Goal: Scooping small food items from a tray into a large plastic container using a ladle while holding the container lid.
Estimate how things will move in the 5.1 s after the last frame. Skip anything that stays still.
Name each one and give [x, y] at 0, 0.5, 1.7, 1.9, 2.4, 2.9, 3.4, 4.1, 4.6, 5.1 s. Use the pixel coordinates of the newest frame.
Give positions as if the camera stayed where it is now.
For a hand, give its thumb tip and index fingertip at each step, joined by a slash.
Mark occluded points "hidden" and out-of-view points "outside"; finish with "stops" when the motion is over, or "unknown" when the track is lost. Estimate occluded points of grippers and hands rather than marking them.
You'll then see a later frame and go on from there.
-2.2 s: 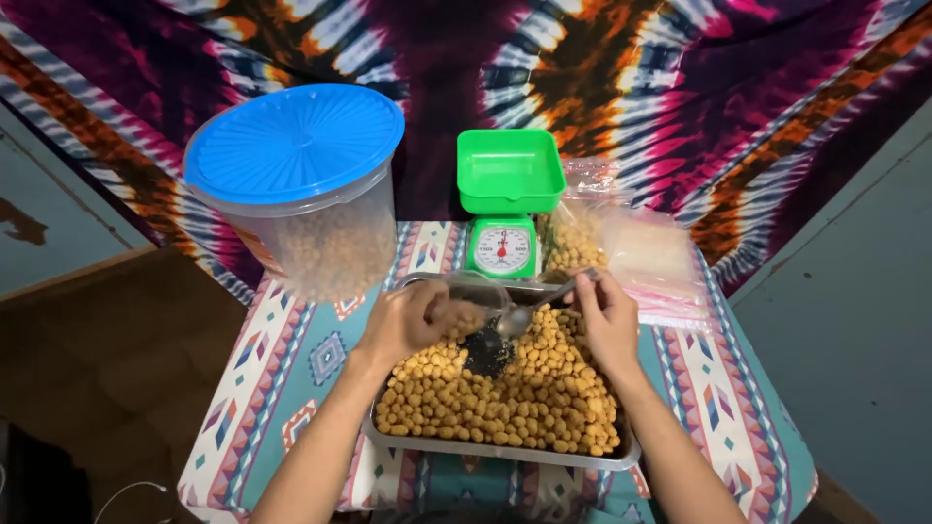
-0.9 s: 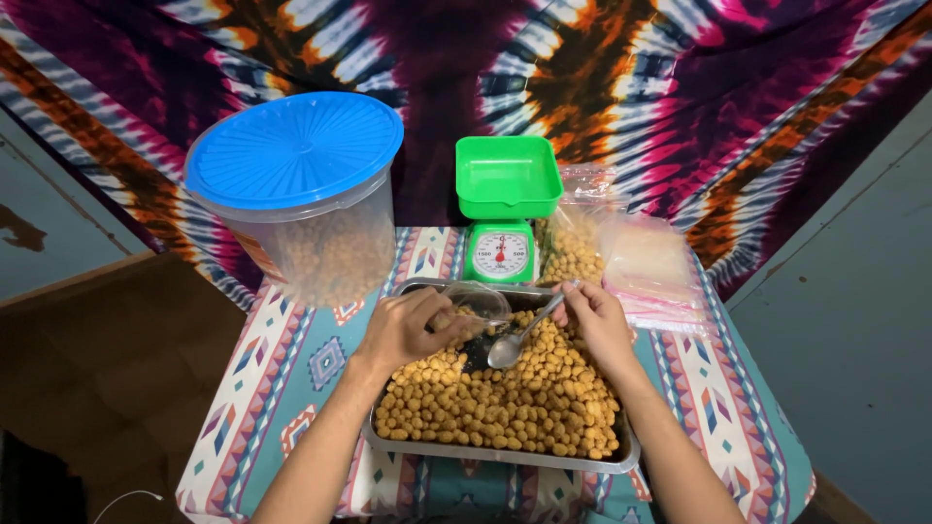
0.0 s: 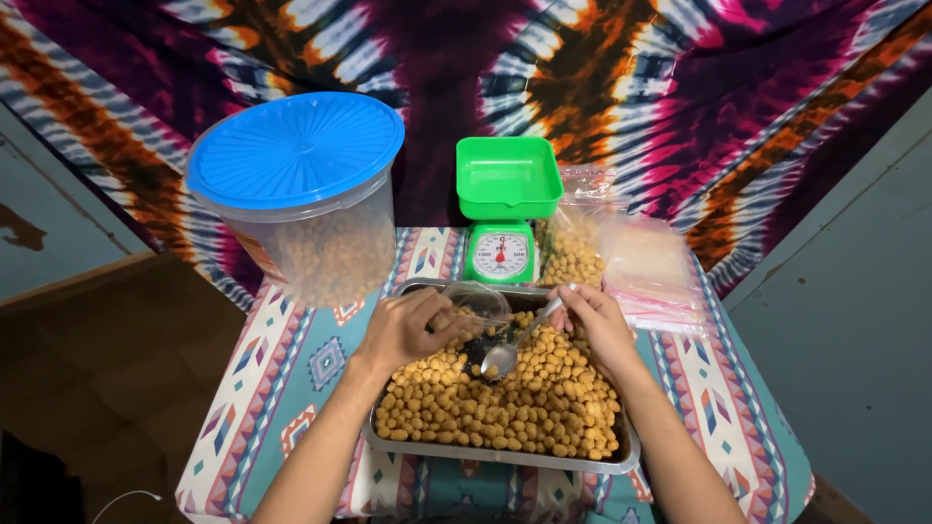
metal spoon: [520, 342] [519, 356] [542, 316] [534, 325] [520, 343] [526, 333] stops
right hand: [561, 284]/[548, 299] [565, 295]/[549, 293] [606, 271]/[585, 277] [570, 288]/[553, 295] [565, 286]/[547, 301] [576, 282]/[557, 289] [582, 281]/[562, 287] stops

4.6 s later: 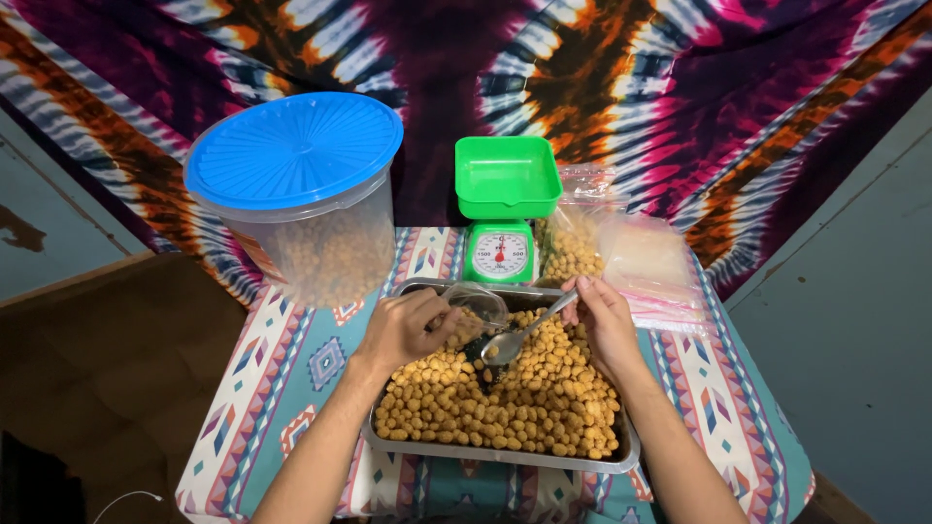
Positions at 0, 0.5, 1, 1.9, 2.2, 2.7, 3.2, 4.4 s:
metal spoon: [527, 330] [528, 330] [527, 330] [519, 317] [520, 318] [534, 322] [526, 319] [508, 353]
right hand: [585, 280]/[565, 285] [585, 280]/[564, 285] [586, 279]/[566, 284] [585, 287]/[566, 292] [592, 283]/[573, 289] [593, 273]/[573, 278] [573, 282]/[557, 287] [539, 302]/[526, 322]

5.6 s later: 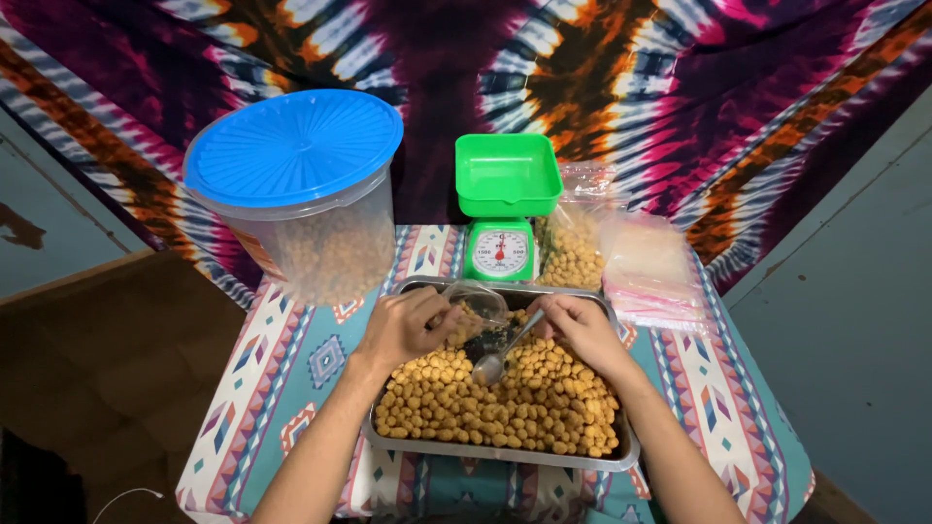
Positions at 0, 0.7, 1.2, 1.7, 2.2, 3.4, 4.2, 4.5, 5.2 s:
metal spoon: [507, 349] [519, 335] [523, 328] [525, 330] [524, 320] [519, 321] [515, 337] [531, 328] [533, 333]
right hand: [538, 301]/[527, 321] [564, 280]/[547, 293] [575, 279]/[556, 288] [576, 277]/[557, 286] [591, 278]/[572, 285] [555, 289]/[541, 295] [567, 283]/[547, 294] [584, 278]/[563, 286] [590, 277]/[571, 284]

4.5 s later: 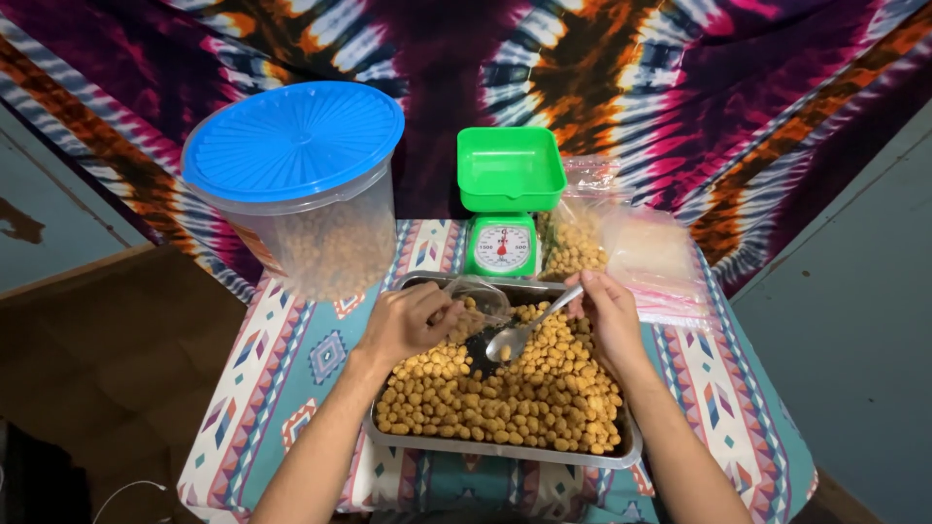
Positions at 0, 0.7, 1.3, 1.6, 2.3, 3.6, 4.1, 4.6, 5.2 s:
metal spoon: [533, 325] [535, 329] [541, 318] [534, 325] [513, 336] [540, 328] [531, 328] [517, 345] [530, 336]
right hand: [587, 274]/[566, 282] [593, 273]/[574, 280] [610, 265]/[587, 274] [580, 272]/[563, 282] [563, 279]/[544, 296] [599, 266]/[577, 280] [573, 280]/[555, 292] [558, 280]/[541, 298] [587, 276]/[565, 289]

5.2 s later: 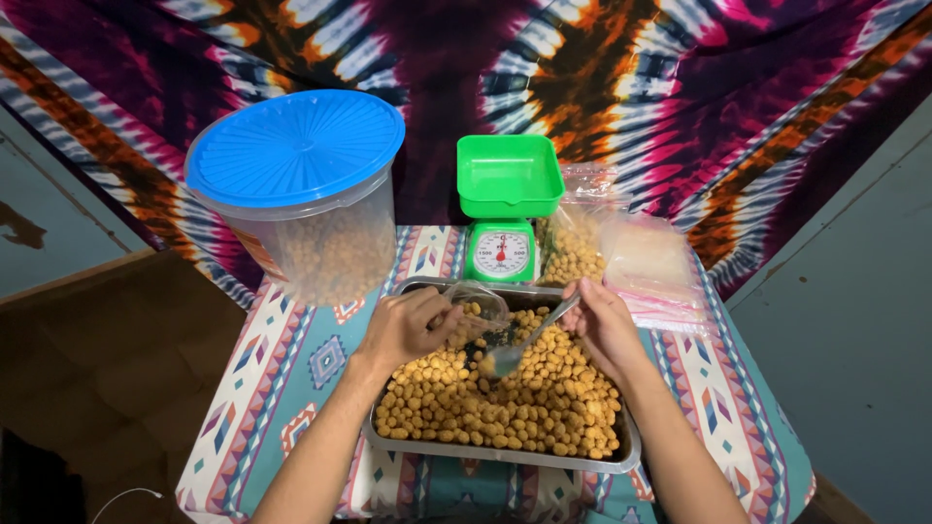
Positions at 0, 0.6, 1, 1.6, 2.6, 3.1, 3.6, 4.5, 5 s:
metal spoon: [529, 341] [534, 326] [533, 336] [512, 347] [524, 314] [542, 328] [542, 329] [516, 339] [520, 333]
right hand: [586, 281]/[563, 294] [604, 276]/[581, 287] [587, 276]/[566, 288] [558, 291]/[539, 308] [598, 280]/[573, 290] [607, 270]/[581, 281] [596, 270]/[573, 282] [568, 279]/[548, 296] [581, 280]/[559, 290]

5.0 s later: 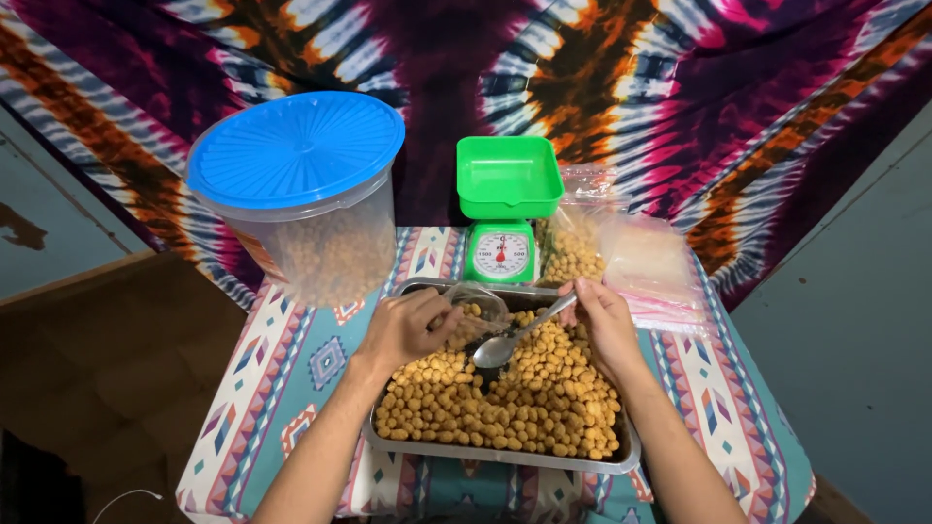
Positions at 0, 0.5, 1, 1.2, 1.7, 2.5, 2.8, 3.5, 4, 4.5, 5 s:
metal spoon: [520, 333] [525, 315] [525, 338] [506, 342] [511, 336] [516, 333] [518, 337] [531, 302] [548, 316] [503, 356] [516, 338]
right hand: [581, 281]/[558, 291] [606, 282]/[582, 291] [569, 293]/[553, 310] [545, 309]/[530, 322] [559, 280]/[543, 314] [570, 282]/[551, 295] [578, 284]/[558, 294] [606, 272]/[584, 276] [602, 267]/[578, 277] [534, 309]/[531, 339] [567, 285]/[547, 301]

